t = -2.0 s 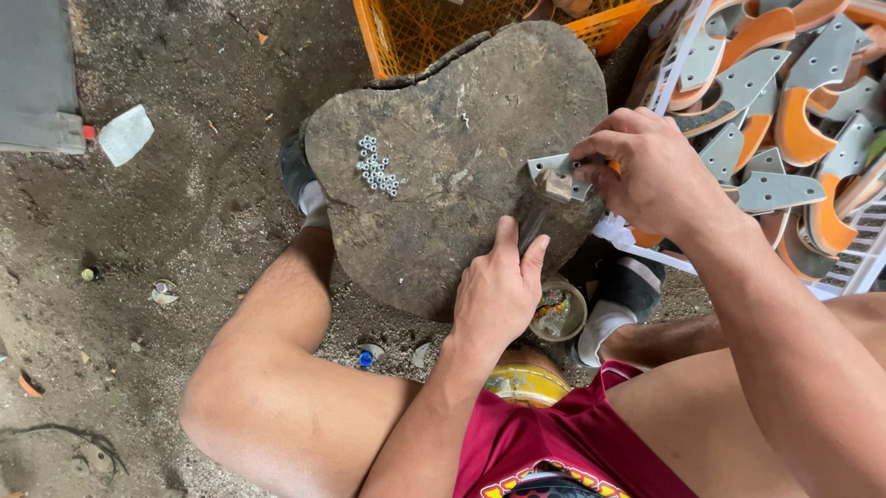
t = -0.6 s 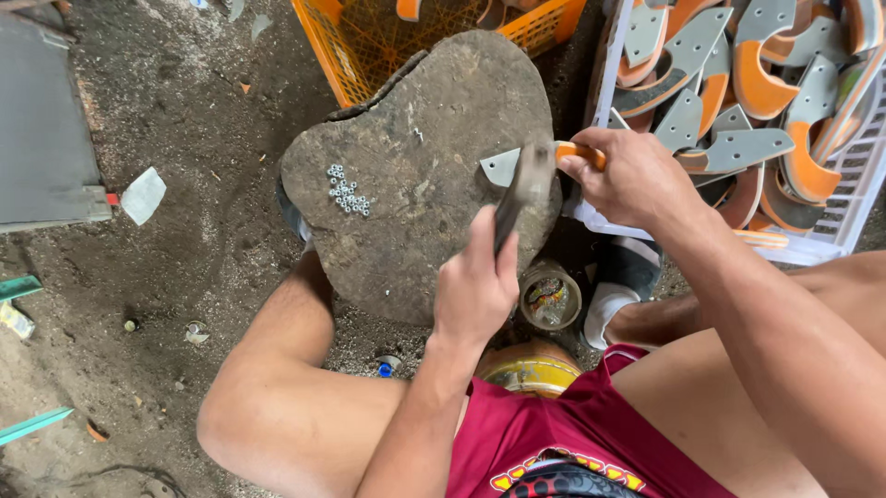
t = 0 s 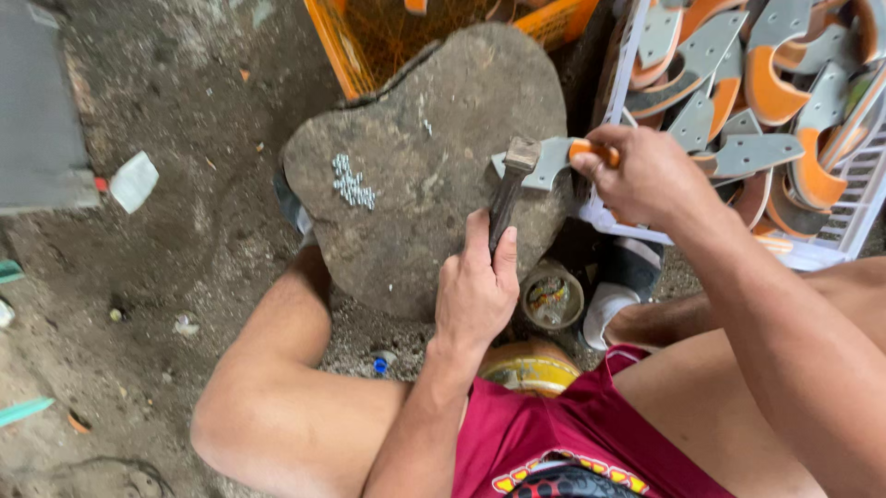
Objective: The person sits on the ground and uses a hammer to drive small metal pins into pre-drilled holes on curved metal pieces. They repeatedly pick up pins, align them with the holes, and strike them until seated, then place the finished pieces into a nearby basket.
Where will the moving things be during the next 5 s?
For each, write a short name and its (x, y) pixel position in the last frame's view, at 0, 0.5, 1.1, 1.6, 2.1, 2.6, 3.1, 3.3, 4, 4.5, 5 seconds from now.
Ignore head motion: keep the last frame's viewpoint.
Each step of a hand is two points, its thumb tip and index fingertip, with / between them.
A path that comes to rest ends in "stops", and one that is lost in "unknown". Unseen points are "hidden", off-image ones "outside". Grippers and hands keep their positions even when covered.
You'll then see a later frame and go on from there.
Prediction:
hammer: (509, 190) (512, 225) (535, 176) (518, 207) (517, 204) (516, 205) (520, 210) (529, 317) (522, 209) stops
curved gray and orange metal piece: (568, 152) (552, 169) (552, 169) (541, 163) (548, 161) (546, 161) (565, 161) (568, 157) (572, 159) (565, 160) (431, 209)
left hand: (509, 233)/(491, 211) (520, 245)/(496, 227) (518, 256)/(501, 226) (519, 247)/(494, 232) (518, 246)/(493, 231) (517, 247)/(492, 228) (516, 261)/(500, 237) (531, 283)/(507, 254) (521, 249)/(499, 241) (521, 253)/(501, 248) (526, 252)/(502, 252)
right hand: (576, 160)/(589, 150) (436, 163)/(451, 156) (368, 174)/(369, 165) (568, 179)/(559, 166) (576, 193)/(553, 184) (569, 192)/(551, 175) (578, 161)/(581, 154) (575, 155)/(579, 141) (580, 154)/(580, 137) (579, 158)/(578, 145) (478, 122)/(492, 100)

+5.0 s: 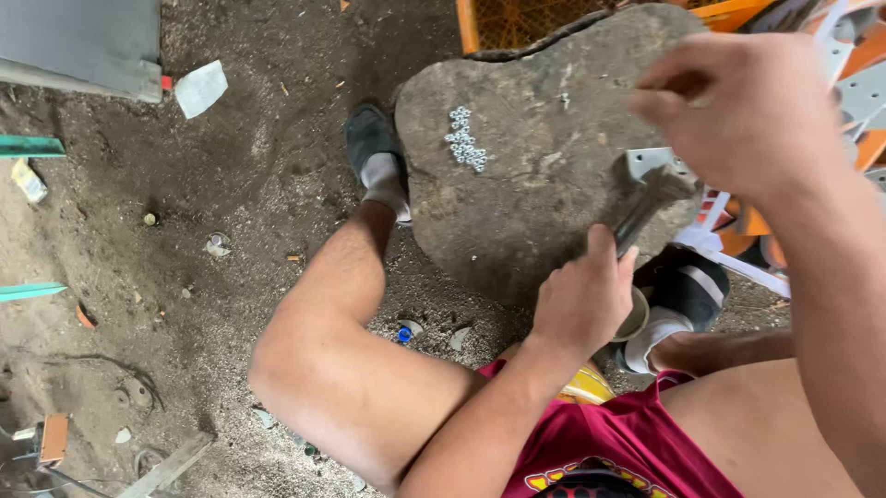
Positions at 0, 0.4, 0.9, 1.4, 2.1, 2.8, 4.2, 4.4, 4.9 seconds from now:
hammer: (641, 212) (669, 191) (637, 229) (648, 215) (646, 220) (633, 203) (586, 207) (588, 213) (592, 204)
curved gray and orange metal piece: (667, 163) (667, 163) (667, 163) (667, 163) (718, 165) (724, 180) outside stops
curved gray and orange metal piece: (830, 174) (830, 174) (830, 174) (830, 174) (830, 174) (830, 174) (830, 174) (830, 174) (877, 140)
left hand: (635, 254)/(602, 248) (634, 275)/(617, 270) (630, 257)/(605, 250) (630, 256)/(604, 256) (630, 258)/(600, 250) (627, 235)/(600, 224) (585, 246)/(561, 236) (588, 248)/(562, 238) (594, 244)/(574, 243)
right hand: (646, 102)/(664, 83) (495, 150)/(492, 141) (542, 137)/(540, 132) (653, 163)/(651, 148) (704, 179)/(737, 162) (697, 188)/(733, 174) outside (780, 171)/(839, 179) (852, 165)/(861, 141)

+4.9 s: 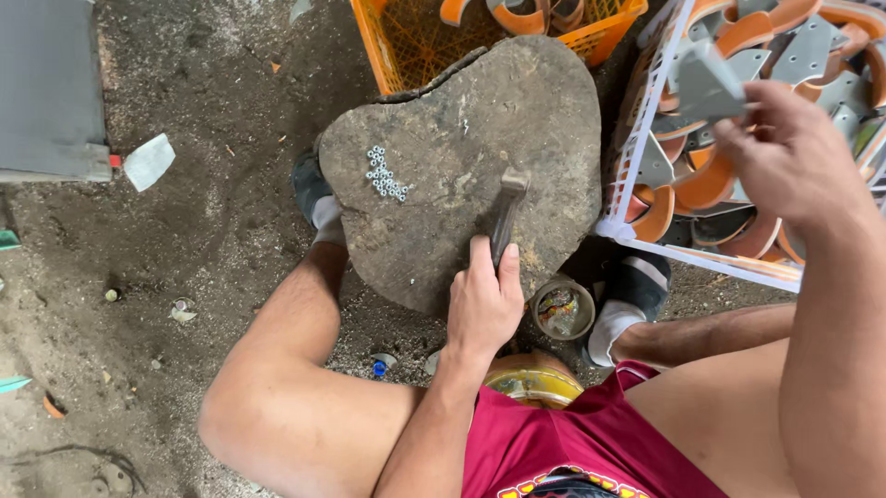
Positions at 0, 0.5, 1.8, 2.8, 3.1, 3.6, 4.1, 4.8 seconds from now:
hammer: (505, 212) (527, 212) (528, 230) (535, 215) (534, 214) (535, 214) (570, 212) (555, 203)
curved gray and orange metal piece: (727, 118) (596, 175) (541, 180) (575, 177) (572, 177) (579, 176) (600, 175) (593, 177)
left hand: (512, 248)/(498, 250) (527, 250)/(508, 246) (533, 256)/(516, 256) (534, 249)/(509, 246) (534, 249)/(509, 243) (535, 251)/(510, 245) (558, 262)/(536, 251) (555, 239)/(531, 232)
right hand: (713, 142)/(718, 120) (604, 182)/(597, 164) (489, 182)/(488, 168) (596, 181)/(577, 169) (591, 179)/(576, 168) (595, 175)/(585, 155) (606, 176)/(609, 161) (600, 174)/(605, 165)

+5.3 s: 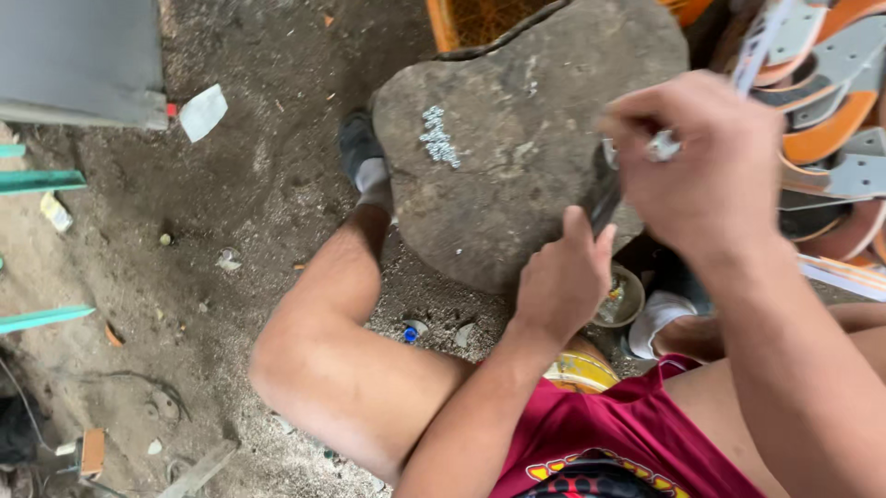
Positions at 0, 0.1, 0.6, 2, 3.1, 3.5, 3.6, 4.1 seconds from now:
hammer: (608, 201) (608, 199) (610, 193) (606, 193) (637, 209) (627, 189) (633, 211) (606, 203)
curved gray and orange metal piece: (662, 145) (662, 145) (662, 145) (665, 149) (692, 153) (688, 147) (689, 142) (681, 148)
left hand: (606, 238)/(577, 232) (608, 247)/(586, 241) (608, 250)/(596, 220) (602, 230)/(571, 223) (628, 253)/(601, 237) (616, 243)/(593, 237) (622, 263)/(599, 246) (599, 241)/(569, 234)
right hand: (606, 137)/(612, 128) (513, 164)/(514, 154) (459, 165)/(464, 158) (662, 183)/(653, 165) (687, 160)/(693, 142) (684, 159)/(694, 140) (683, 160)/(694, 140) (683, 151)/(699, 133)

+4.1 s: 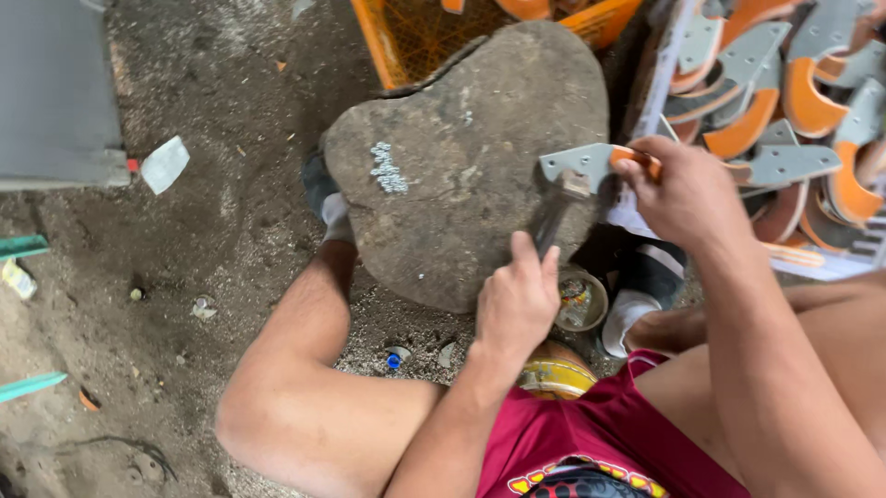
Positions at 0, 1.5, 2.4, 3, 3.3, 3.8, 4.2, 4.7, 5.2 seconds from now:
hammer: (556, 214) (569, 218) (564, 216) (547, 250) (551, 202) (549, 197) (531, 188) (508, 210) (509, 209)
curved gray and orange metal piece: (608, 159) (542, 183) (542, 183) (623, 164) (609, 166) (611, 164) (607, 166) (630, 123) (460, 18)
left hand: (554, 251)/(527, 247) (558, 254)/(533, 246) (557, 253)/(530, 250) (546, 272)/(531, 265) (547, 250)/(524, 249) (547, 248)/(526, 239) (536, 233)/(514, 228) (519, 244)/(502, 249) (519, 240)/(504, 246)
right hand: (618, 159)/(632, 141) (576, 159)/(569, 148) (590, 141)/(602, 124) (603, 173)/(630, 158) (593, 175)/(626, 163) (597, 171)/(629, 160) (597, 172)/(630, 159) (643, 135)/(637, 108) (702, 74)/(730, 75)

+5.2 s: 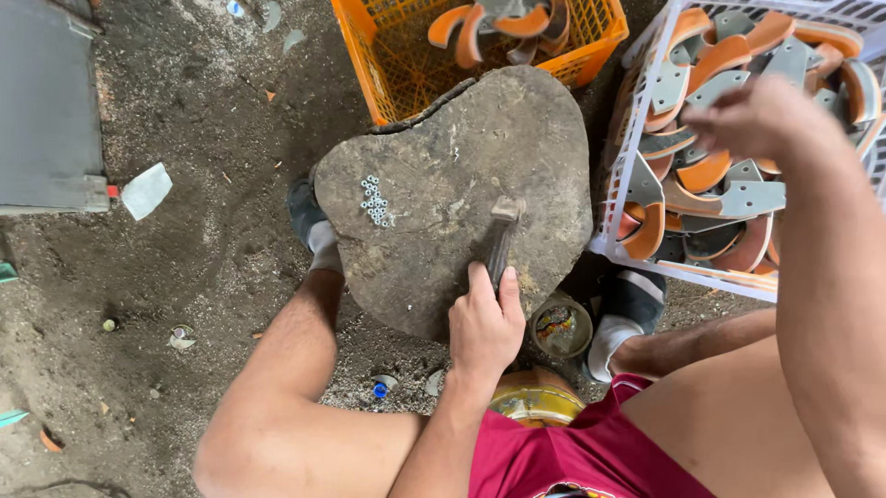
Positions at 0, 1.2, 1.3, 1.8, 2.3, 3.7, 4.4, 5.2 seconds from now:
hammer: (500, 239) (521, 239) (523, 238) (548, 229) (529, 257) (527, 239) (574, 229) (549, 243)
curved gray and orange metal piece: (649, 205) (587, 210) (588, 211) (524, 247) (524, 247) (596, 214) (622, 213) (602, 216)
left hand: (510, 270)/(495, 275) (521, 274)/(503, 234) (525, 275)/(506, 235) (546, 298)/(534, 294) (533, 284)/(517, 269) (529, 276)/(504, 249) (570, 270)/(543, 261) (547, 281)/(520, 275)
right hand: (675, 117)/(700, 118) (596, 225)/(599, 190) (595, 223)/(598, 183) (407, 229)/(406, 214) (494, 227)/(489, 217) (597, 206)/(606, 179) (604, 213)/(610, 190) (605, 197)/(613, 179)

